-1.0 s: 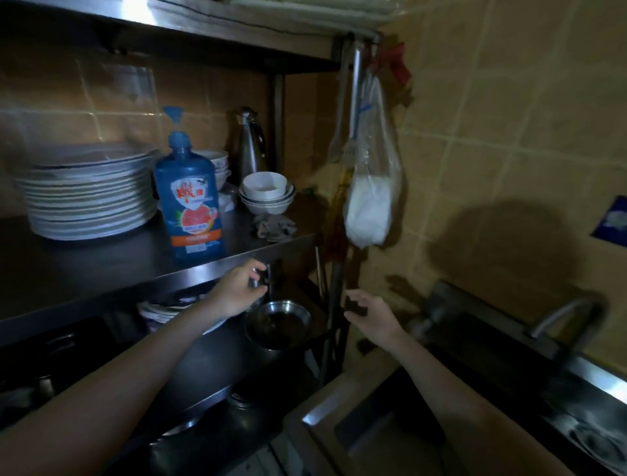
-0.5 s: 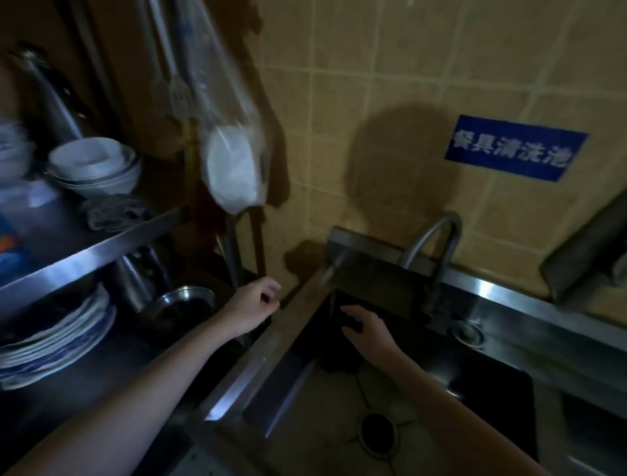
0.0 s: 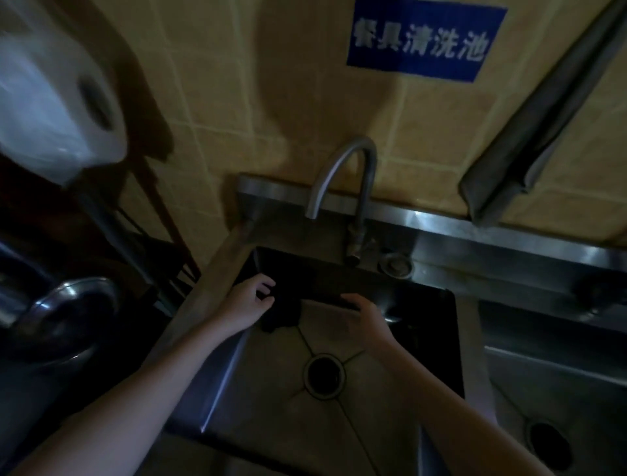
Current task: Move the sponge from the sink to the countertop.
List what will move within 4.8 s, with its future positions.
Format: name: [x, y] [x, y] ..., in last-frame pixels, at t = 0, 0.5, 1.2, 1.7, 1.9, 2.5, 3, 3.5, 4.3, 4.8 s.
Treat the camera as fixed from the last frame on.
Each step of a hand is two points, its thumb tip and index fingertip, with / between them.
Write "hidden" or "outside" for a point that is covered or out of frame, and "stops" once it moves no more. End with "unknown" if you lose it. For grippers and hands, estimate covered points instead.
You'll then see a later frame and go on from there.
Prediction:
dark rectangular sponge: hidden [408, 326] [397, 332] [368, 325] [348, 319] [338, 321] [344, 328] [351, 335] [366, 355] [347, 335]
steel wool scrubber: [281, 311] [281, 311] [281, 311] [281, 311] [281, 311] [286, 305] [297, 328] [300, 338] [297, 355] [283, 338]
left hand: [273, 296]/[275, 286] [322, 316]/[326, 306] [315, 329]/[318, 320] [305, 323]/[305, 314] [298, 320]/[295, 306] [298, 316]/[280, 290] [291, 343]/[296, 306] [295, 348]/[298, 321] [292, 363]/[297, 333] [278, 354]/[279, 318]
right hand: [348, 324]/[344, 299] [383, 331]/[382, 321] [394, 341]/[403, 330] [361, 337]/[378, 322] [341, 332]/[359, 316] [330, 335]/[346, 320] [335, 344]/[350, 329] [340, 349]/[358, 334] [356, 372]/[370, 351] [338, 354]/[352, 322]

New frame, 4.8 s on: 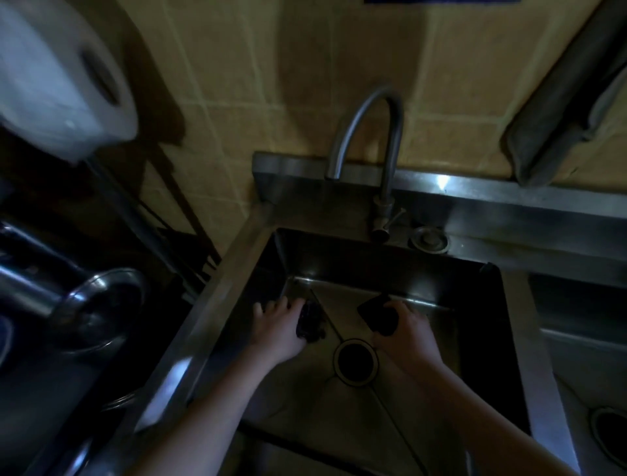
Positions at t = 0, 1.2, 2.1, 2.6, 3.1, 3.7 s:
dark rectangular sponge: [379, 314] [162, 249] outside outside outside outside
steel wool scrubber: [310, 321] [7, 289] hidden hidden outside hidden
left hand: [305, 337]/[304, 299] [20, 317]/outside unknown
right hand: [371, 335]/[384, 301] [166, 280]/[164, 236] outside outside outside outside

